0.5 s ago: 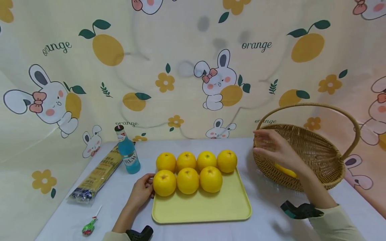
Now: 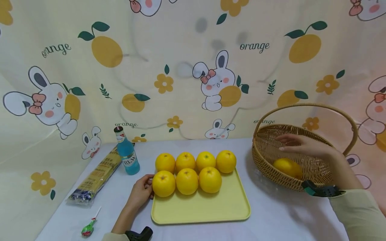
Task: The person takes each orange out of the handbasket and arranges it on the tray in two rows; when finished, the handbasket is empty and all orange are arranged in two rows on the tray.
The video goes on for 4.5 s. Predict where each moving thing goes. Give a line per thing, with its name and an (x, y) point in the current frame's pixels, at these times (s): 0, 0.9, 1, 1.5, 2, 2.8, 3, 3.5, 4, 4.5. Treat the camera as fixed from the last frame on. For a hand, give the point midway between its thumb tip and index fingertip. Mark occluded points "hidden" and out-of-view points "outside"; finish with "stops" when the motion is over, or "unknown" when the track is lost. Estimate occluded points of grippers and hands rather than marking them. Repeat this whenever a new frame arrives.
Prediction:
yellow orange: (287, 169) (286, 171) (286, 171) (287, 171) (284, 153) (259, 154) (246, 164) (236, 177) (234, 178) hidden
right hand: (282, 144) (287, 161) (287, 162) (289, 162) (289, 149) (264, 153) (250, 162) (239, 176) (237, 178) unknown

